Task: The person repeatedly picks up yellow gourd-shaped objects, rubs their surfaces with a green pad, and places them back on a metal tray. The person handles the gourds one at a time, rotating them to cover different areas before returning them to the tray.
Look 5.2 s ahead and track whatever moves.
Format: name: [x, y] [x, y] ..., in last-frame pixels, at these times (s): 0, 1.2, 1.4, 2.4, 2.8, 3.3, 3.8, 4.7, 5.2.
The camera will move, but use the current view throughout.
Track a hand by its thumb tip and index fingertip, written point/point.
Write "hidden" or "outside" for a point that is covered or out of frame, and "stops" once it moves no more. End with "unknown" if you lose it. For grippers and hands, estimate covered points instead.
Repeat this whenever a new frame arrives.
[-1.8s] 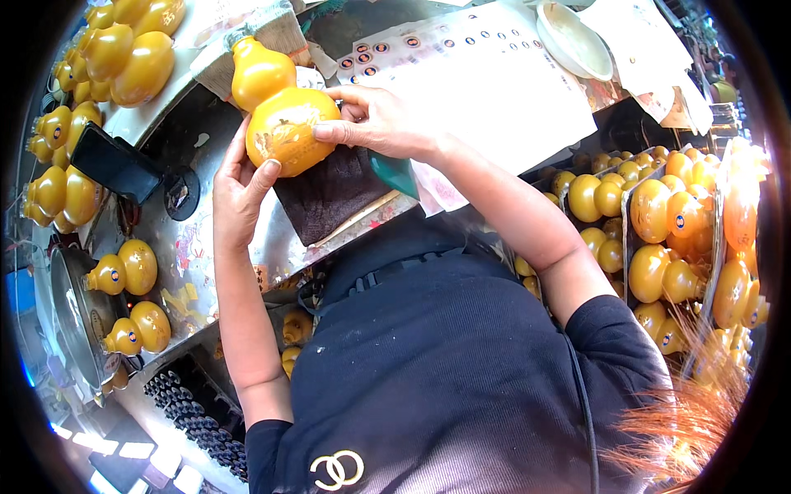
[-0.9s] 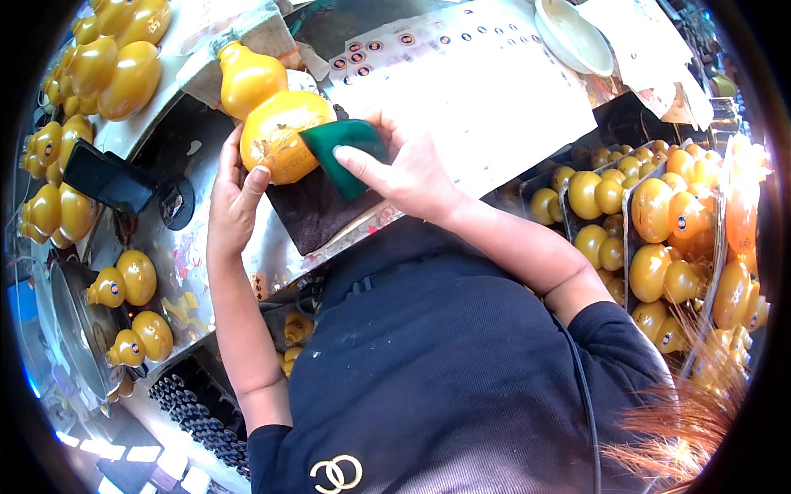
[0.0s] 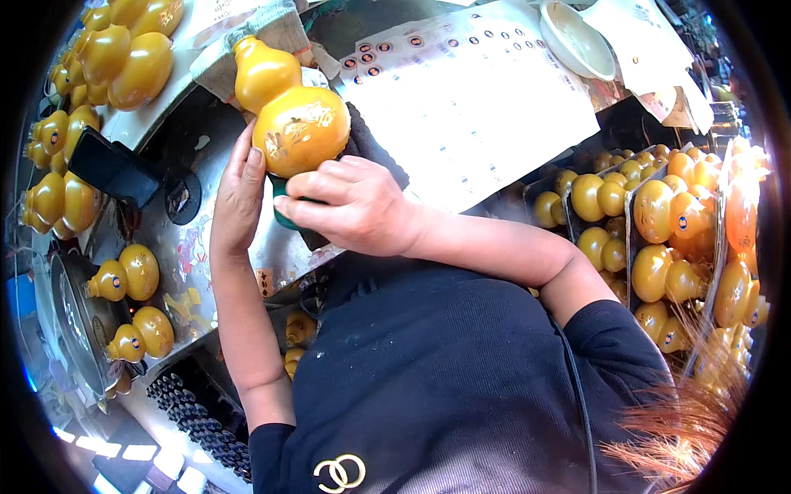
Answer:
green scraper pad: [284, 207] [381, 159] [393, 167] [389, 162] [396, 149] [350, 110] [357, 101] [310, 177] [265, 213]
left hand: [255, 144]/[267, 118] [246, 142]/[261, 121] [247, 153]/[264, 123] [234, 145]/[259, 123] [241, 153]/[256, 123] [239, 140]/[255, 115] [237, 140]/[258, 116] [242, 134]/[269, 111] [249, 131]/[278, 106]
right hand: [313, 216]/[296, 209] [317, 99]/[322, 115] [325, 115]/[322, 113] [324, 92]/[317, 115] [355, 88]/[342, 102] [346, 118]/[357, 92] [353, 109]/[366, 87] [326, 187]/[309, 170] [286, 208]/[270, 197]

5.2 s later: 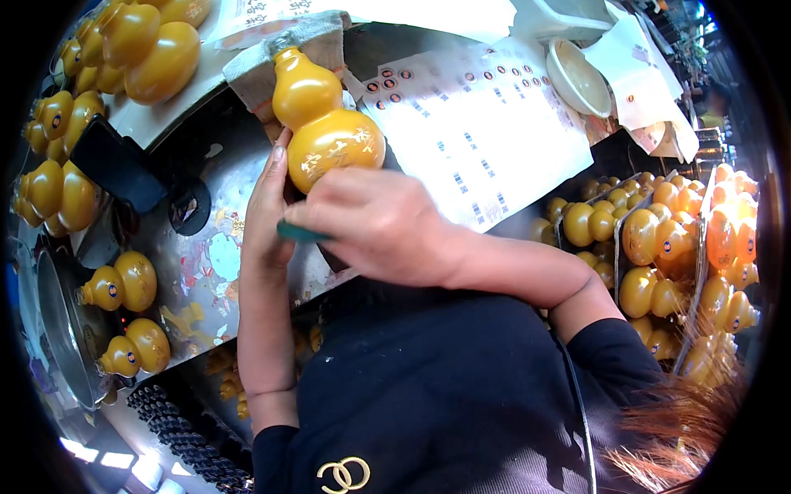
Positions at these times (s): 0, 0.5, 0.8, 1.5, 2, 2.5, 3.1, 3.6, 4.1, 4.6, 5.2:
yellow gourd-shaped bottle: [325, 130] [325, 160] [321, 148] [305, 139] [305, 145] [313, 133] [306, 132] [309, 141] [293, 145] [284, 142] [316, 135]
green scraper pad: [303, 232] [331, 112] [330, 100] [387, 142] [370, 111] [358, 207] [331, 201] [436, 59] [510, 155] [539, 190] [572, 235]
small round blue logo decal: hidden hidden hidden hidden hidden hidden hidden hidden hidden [540, 170] [549, 191]
left hand: [277, 144]/[304, 122] [275, 154]/[294, 129] [265, 152]/[287, 134] [262, 148]/[275, 130] [260, 149]/[277, 128] [271, 132]/[293, 122] [260, 138]/[288, 125] [337, 199]/[267, 139] [317, 194]/[271, 153] [306, 192]/[263, 157] [266, 185]/[250, 135]
right hand: [324, 229]/[311, 217] [332, 130]/[315, 97] [325, 107]/[323, 74] [381, 149]/[402, 129] [364, 117]/[361, 83] [385, 228]/[376, 233] [365, 226]/[345, 225] outside/[398, 5] [512, 111]/[499, 95] [552, 189]/[543, 166] [552, 191]/[550, 194]

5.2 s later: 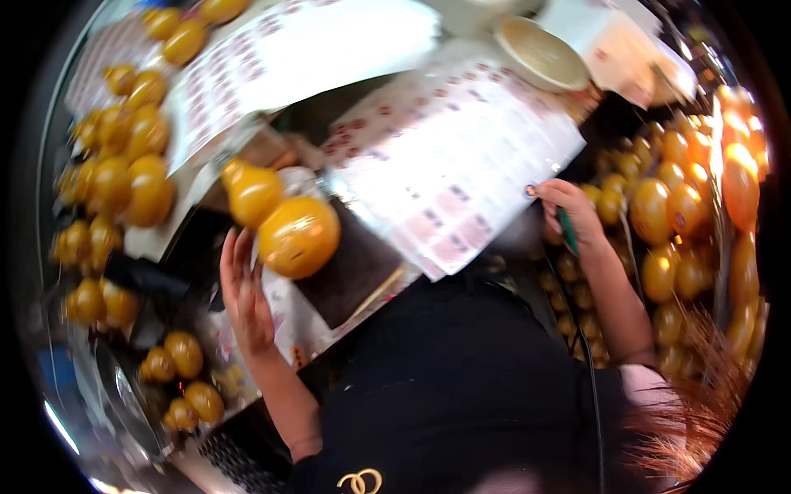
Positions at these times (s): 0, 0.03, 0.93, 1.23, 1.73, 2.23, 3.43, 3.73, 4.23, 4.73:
green scraper pad: [567, 230] [564, 224] [350, 205] [343, 203] [334, 205] [333, 208] [332, 207] [341, 217] [331, 215] [329, 212]
small round blue logo decal: [530, 190] [522, 182] [254, 201] [256, 205] stops
left hand: [252, 282]/[234, 236] [241, 268]/[229, 231] [244, 207]/[242, 189] [246, 211]/[242, 190] [242, 209]/[242, 189] [238, 207]/[240, 190] [231, 207]/[245, 188] [243, 211]/[244, 191] [230, 203]/[249, 187] [228, 210]/[246, 189]
right hand: [534, 189]/[533, 193] [529, 180]/[526, 185] [264, 178]/[282, 183] [259, 200]/[283, 185] [253, 199]/[275, 190] [253, 205]/[275, 187] [250, 188]/[276, 192] [261, 211]/[276, 190] [246, 198]/[276, 189] [252, 192]/[277, 193]

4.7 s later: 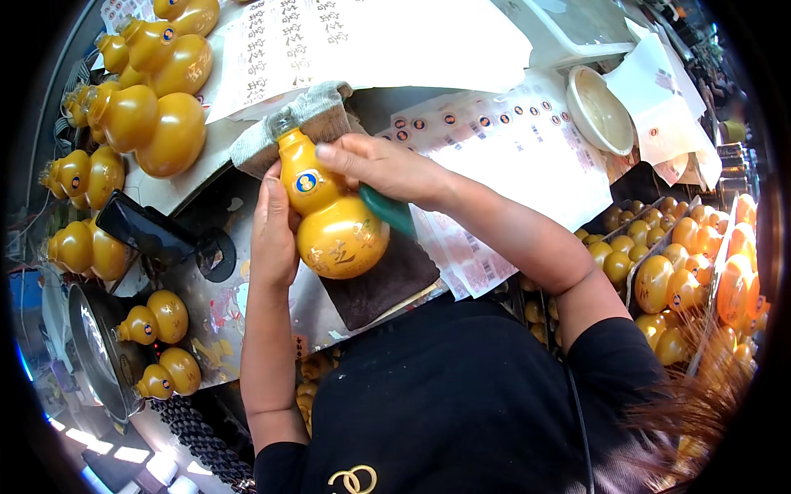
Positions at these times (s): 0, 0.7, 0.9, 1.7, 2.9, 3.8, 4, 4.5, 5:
yellow gourd-shaped bottle: [330, 212] [332, 212] [337, 216] [330, 227] [334, 213] [203, 371] stops
green scraper pad: [388, 210] [385, 158] [325, 149] [315, 213] [308, 107] [355, 188] [330, 221] [361, 294] [374, 302]
small round blue logo decal: [305, 183] [307, 181] [307, 186] [311, 178] [315, 186] [198, 382] stops
left hand: [277, 175]/[298, 155] [302, 187]/[301, 157] [317, 189]/[304, 157] [270, 202]/[298, 157] [259, 167]/[298, 153] [171, 368]/[159, 363] [178, 405]/[165, 393] [310, 404]/[304, 408] [293, 417]/[292, 418]
right hand: [316, 165]/[331, 170] [383, 92]/[353, 132] [317, 154]/[311, 133] [357, 224]/[333, 220] [311, 114]/[304, 91] [350, 179]/[334, 156] [332, 217]/[306, 204] [319, 258]/[339, 285] [349, 267]/[370, 293]

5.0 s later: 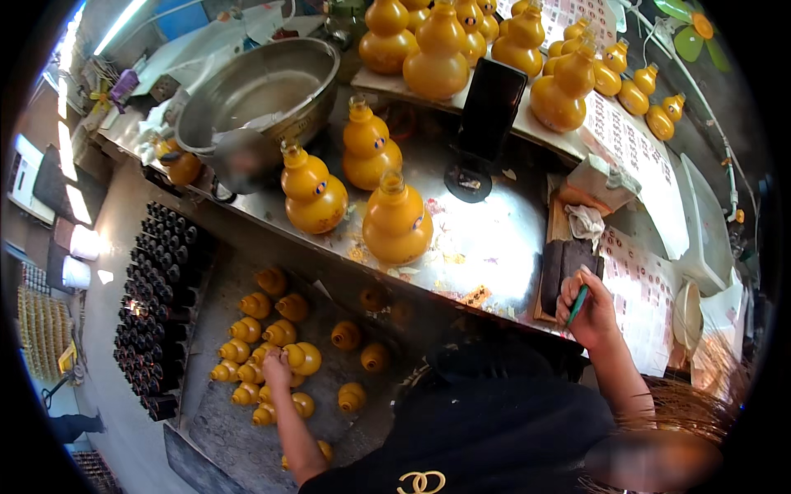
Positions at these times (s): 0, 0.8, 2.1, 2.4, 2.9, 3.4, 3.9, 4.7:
green scraper pad: [577, 305] [621, 320] [616, 318] [612, 313] [584, 296] [617, 345] [598, 386] [639, 334]
yellow gourd-shaped bottle: [300, 358] [262, 76] [188, 107] [305, 66] [572, 231] [575, 228] [585, 222] [588, 234]
barcode decal: hidden hidden hidden hidden hidden [609, 333] [625, 355] [628, 291]
left hand: [284, 350]/[280, 350] [248, 75]/[249, 67] [167, 67]/[155, 71] outside [607, 205]/[603, 161] [579, 274]/[595, 227] [577, 257]/[610, 228] [573, 276]/[605, 232]
right hand: [588, 272]/[581, 298] [636, 291]/[626, 309] [626, 288]/[616, 311] [619, 270]/[606, 261] [588, 255]/[589, 240] [633, 310]/[638, 302] [623, 358]/[615, 362] [643, 295]/[640, 290]

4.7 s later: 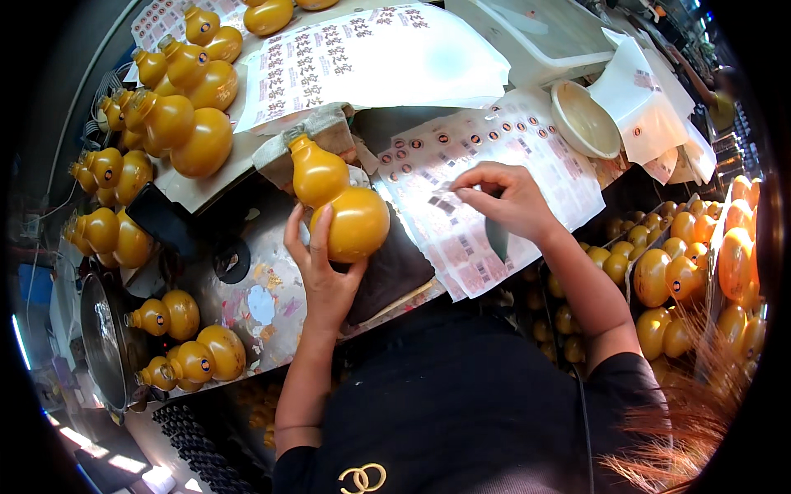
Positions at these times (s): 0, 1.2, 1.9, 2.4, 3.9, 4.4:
green scraper pad: [497, 237] [429, 255] [428, 266] [426, 263] [407, 218] [406, 264]
barcode decal: [442, 204] [352, 241] stops
left hand: [363, 253]/[329, 207] [333, 232]/[310, 198] [343, 245]/[310, 199] [335, 240]/[308, 199] [341, 244]/[306, 199] [349, 247]/[307, 198]
right hand: [464, 194]/[458, 188] [358, 231]/[366, 181] [366, 243]/[367, 188] [365, 240]/[368, 185] [416, 204]/[400, 200] [367, 243]/[386, 194]

